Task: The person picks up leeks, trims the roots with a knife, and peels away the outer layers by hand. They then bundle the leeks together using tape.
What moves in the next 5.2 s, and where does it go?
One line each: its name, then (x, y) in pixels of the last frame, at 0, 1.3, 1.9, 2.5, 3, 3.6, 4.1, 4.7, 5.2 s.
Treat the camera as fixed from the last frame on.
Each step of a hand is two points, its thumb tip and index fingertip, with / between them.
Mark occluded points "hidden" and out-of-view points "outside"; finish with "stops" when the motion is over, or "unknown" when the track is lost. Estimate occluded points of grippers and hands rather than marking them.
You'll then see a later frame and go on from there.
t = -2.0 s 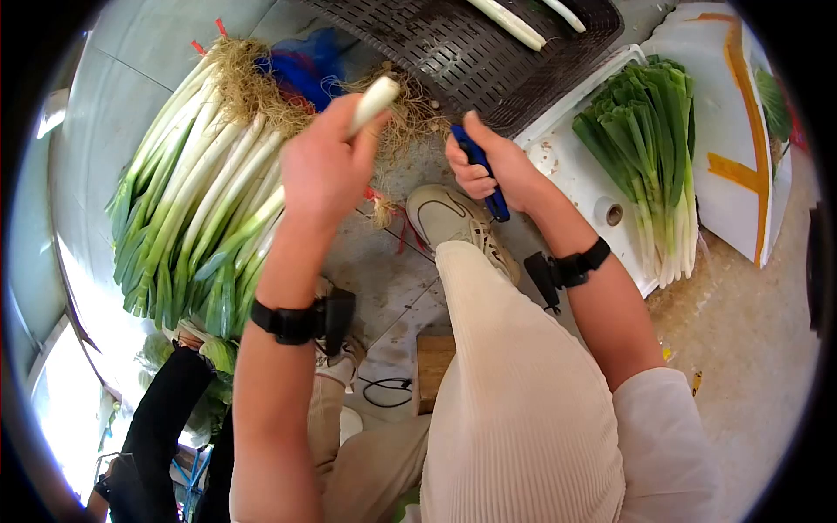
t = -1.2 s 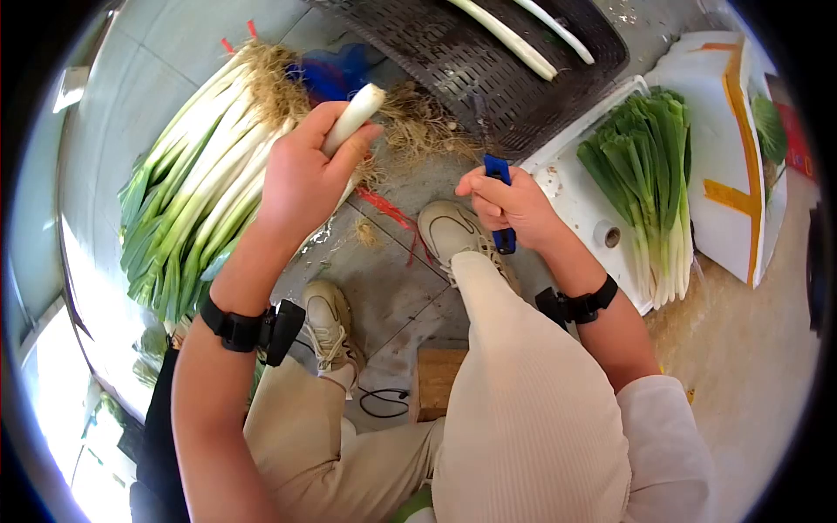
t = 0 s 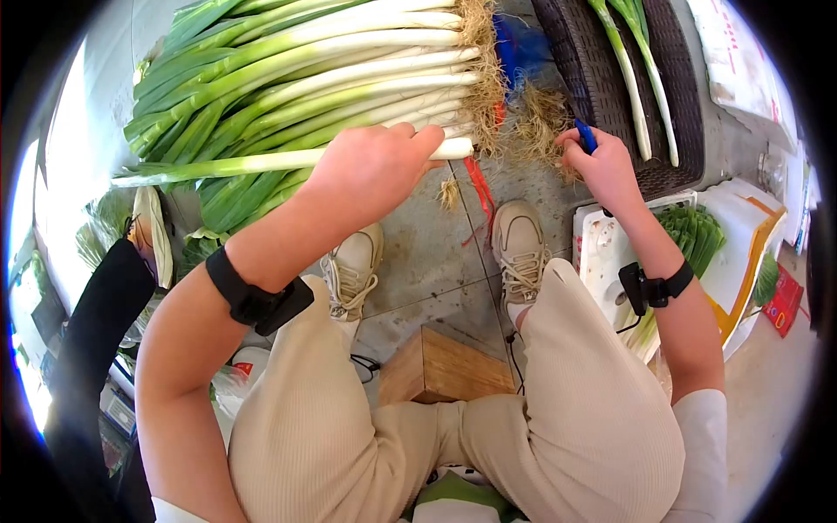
blue utility knife: (586, 136) (449, 179) (455, 181) (486, 158) (559, 148) (572, 153) (570, 152) (563, 155) (560, 150)
slender trimmed leek: (301, 160) (298, 171) (301, 171) (310, 170) (296, 167) (328, 26) (327, 20) (306, 32) (307, 44)
small tuft of leek roots: (449, 194) (449, 194) (449, 194) (463, 197) (512, 169) (526, 172) (525, 171) (520, 175) (516, 171)
left hand: (430, 163)/(425, 139) (413, 178)/(422, 164) (416, 180)/(417, 164) (437, 183)/(433, 147) (465, 167)/(466, 115) (398, 85)/(416, 84) (398, 64)/(401, 66) (394, 68)/(410, 32) (356, 5)/outside
right hand: (568, 137)/(561, 139) (447, 200)/(452, 173) (463, 190)/(467, 184) (476, 176)/(482, 172) (530, 156)/(538, 159) (544, 157)/(553, 161) (542, 157)/(551, 162) (535, 164)/(546, 166) (534, 159)/(543, 162)

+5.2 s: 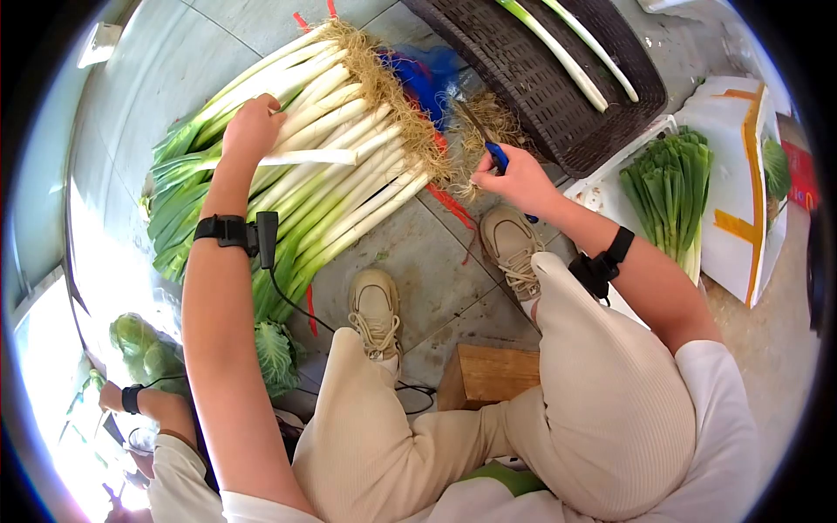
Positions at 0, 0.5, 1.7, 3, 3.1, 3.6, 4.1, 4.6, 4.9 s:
blue utility knife: (496, 154) (485, 142) (544, 120) (695, 198) (668, 191) (586, 177) (580, 188) stops
small tuft of leek roots: (468, 190) (447, 178) hidden hidden hidden hidden hidden hidden hidden
green leek leaf piece: hidden (373, 68) (477, 160) hidden hidden hidden hidden hidden hidden
left hand: (281, 110)/(274, 106) (360, 79)/(350, 71) (477, 154)/(473, 141) (419, 198)/(412, 185) (405, 208)/(399, 194) (395, 214)/(391, 199) (395, 211)/(389, 203) (392, 209)/(387, 195) (394, 211)/(393, 191)
right hand: (475, 175)/(487, 172) (459, 161)/(470, 159) (511, 132)/(500, 130) (681, 186)/(672, 182) (654, 182)/(645, 183) (567, 180)/(562, 170) (565, 190)/(562, 187) stops

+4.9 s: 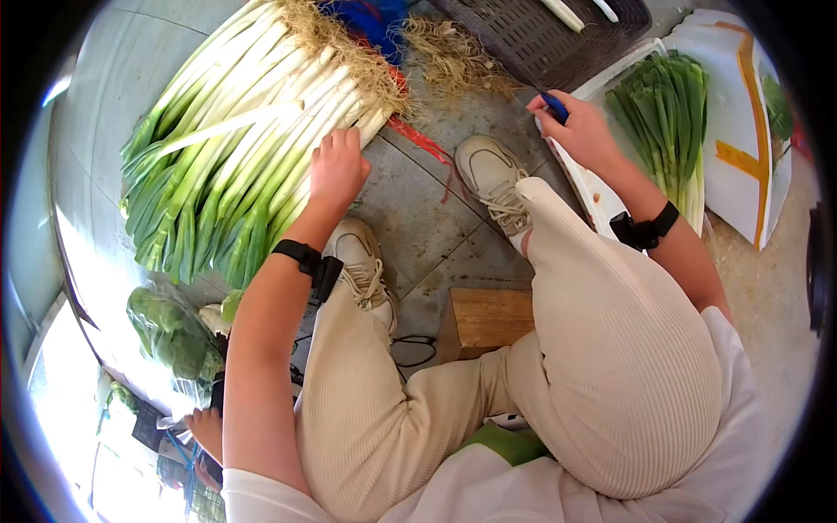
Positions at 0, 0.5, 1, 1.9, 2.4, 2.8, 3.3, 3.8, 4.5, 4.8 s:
blue utility knife: (553, 106) (552, 108) (550, 115) (554, 121) (537, 120) (529, 113) (538, 89) (505, 78) (477, 69) (475, 76)
thick leek: (307, 194) (303, 186) (290, 188) (259, 196) (248, 210) (239, 190) (296, 146) (344, 117) (349, 116) (355, 122)
left hand: (359, 155)/(354, 135) (360, 148)/(336, 130) (337, 140)/(321, 130) (320, 138)/(318, 110) (307, 158)/(306, 128) (276, 143)/(259, 103) (341, 96)/(336, 64) (394, 70)/(382, 43) (412, 56)/(405, 58) (435, 60)/(417, 74)
right hand: (538, 110)/(535, 106) (537, 113)/(532, 108) (535, 119)/(531, 116) (540, 124)/(537, 121) (524, 127)/(520, 122) (514, 123)/(512, 112) (528, 99)/(515, 87) (507, 83)/(508, 109) (478, 66)/(485, 95) (479, 71)/(478, 94)

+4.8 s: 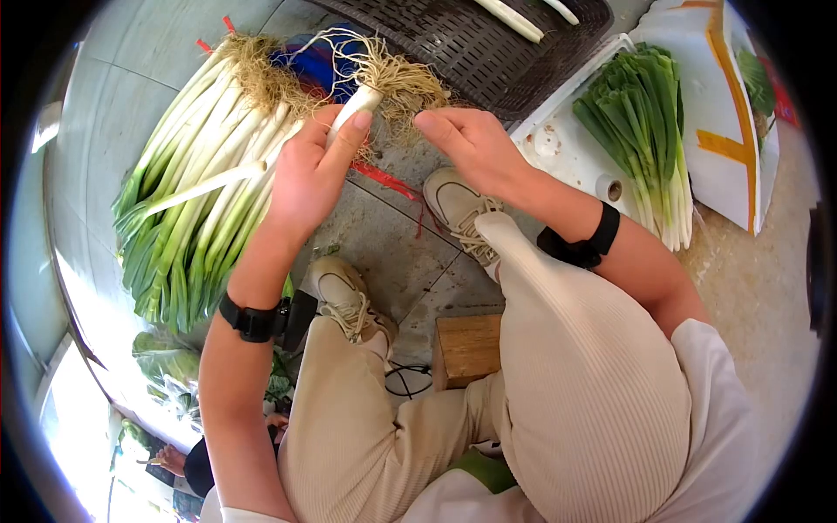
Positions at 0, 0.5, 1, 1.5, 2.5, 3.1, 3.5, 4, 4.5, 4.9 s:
blue utility knife: (416, 120) (415, 115) (415, 122) (414, 123) (412, 122) (418, 126) (424, 137) (423, 131) (395, 121) (397, 125)
thick leek: (310, 180) (316, 177) (316, 179) (317, 179) (318, 180) (329, 181) (331, 183) (333, 183) (317, 184) (323, 194)
left hand: (368, 115)/(360, 126) (373, 113)/(363, 127) (374, 115)/(366, 124) (371, 118)/(362, 127) (374, 118)/(365, 118) (388, 128)/(369, 131) (391, 127)/(368, 140) (393, 134)/(371, 136) (366, 129)/(350, 127) (393, 144)/(362, 143)
right hand: (413, 118)/(425, 136) (418, 116)/(428, 158) (412, 123)/(424, 150) (413, 126)/(423, 146) (411, 125)/(421, 143) (420, 127)/(444, 163) (420, 123)/(446, 168) (421, 123)/(448, 167) (396, 111)/(428, 150) (388, 111)/(423, 150)

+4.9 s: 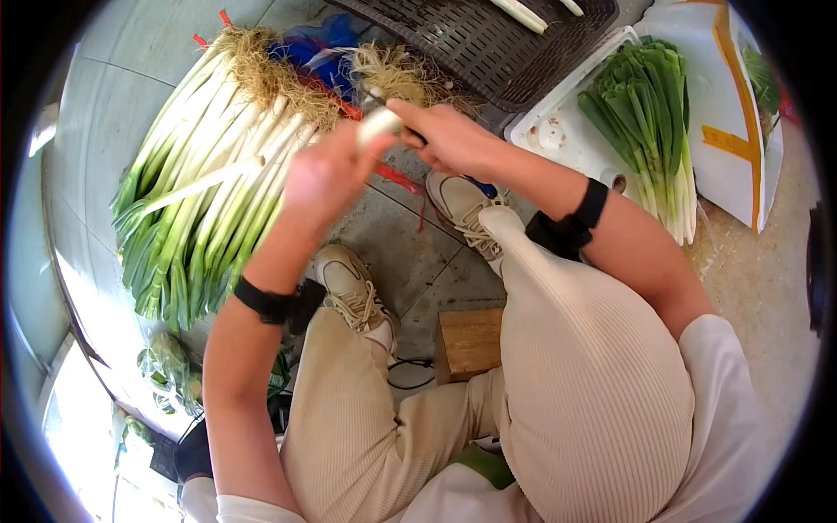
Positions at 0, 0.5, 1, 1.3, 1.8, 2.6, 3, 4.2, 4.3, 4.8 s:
blue utility knife: (399, 118) (405, 99) (434, 117) (438, 116) (443, 110) (437, 106) (457, 115) (521, 120) (528, 124) (684, 214)
slender trimmed leek: (187, 191) (187, 191) (187, 191) (187, 191) (187, 191) (187, 191) (187, 191) (187, 191) (187, 191) (236, 175)
thick leek: (323, 190) (283, 210) (271, 228) (279, 222) (278, 214) (317, 215) (316, 217) (176, 198) (176, 194) (209, 190)
left hand: (395, 137)/(363, 136) (349, 159)/(327, 152) (323, 214)/(295, 219) (330, 219)/(304, 210) (317, 181)/(313, 165) (385, 135)/(375, 184) (379, 203)/(371, 191) (220, 187)/(211, 156) (217, 184)/(205, 156) (257, 172)/(243, 150)
right hand: (390, 103)/(426, 143) (398, 93)/(427, 134) (408, 129)/(427, 136) (426, 130)/(427, 139) (422, 121)/(426, 134) (397, 156)/(387, 126) (412, 152)/(407, 131) (488, 128)/(477, 124) (501, 125)/(493, 136) (634, 185)/(630, 181)

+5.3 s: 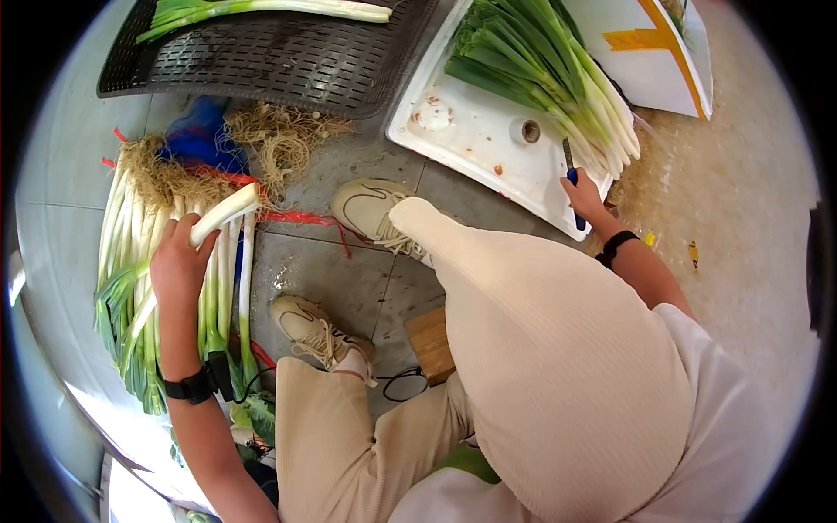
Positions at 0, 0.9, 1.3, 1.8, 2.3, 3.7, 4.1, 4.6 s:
blue utility knife: (574, 180) (498, 224) (498, 224) (498, 224) (498, 224) hidden hidden hidden
slender trimmed leek: (167, 255) (147, 274) (137, 290) (137, 296) (137, 291) (140, 258) (135, 257) (161, 232)
thick leek: (175, 261) (166, 270) (165, 277) (166, 281) (174, 279) (170, 217) (170, 204) (201, 184)
left hand: (213, 229)/(196, 217) (212, 247)/(193, 220) (212, 254)/(206, 241) (212, 257)/(210, 245) (186, 283)/(186, 279) (171, 223)/(189, 197) (182, 209)/(186, 190) (240, 208)/(226, 191)
right hand: (561, 175)/(571, 176) (559, 187)/(565, 195) (419, 163)/(438, 171) (233, 268)/(237, 225) (237, 280)/(242, 262) (163, 188)/(166, 185) (159, 183)/(164, 187) (168, 142)/(174, 148)

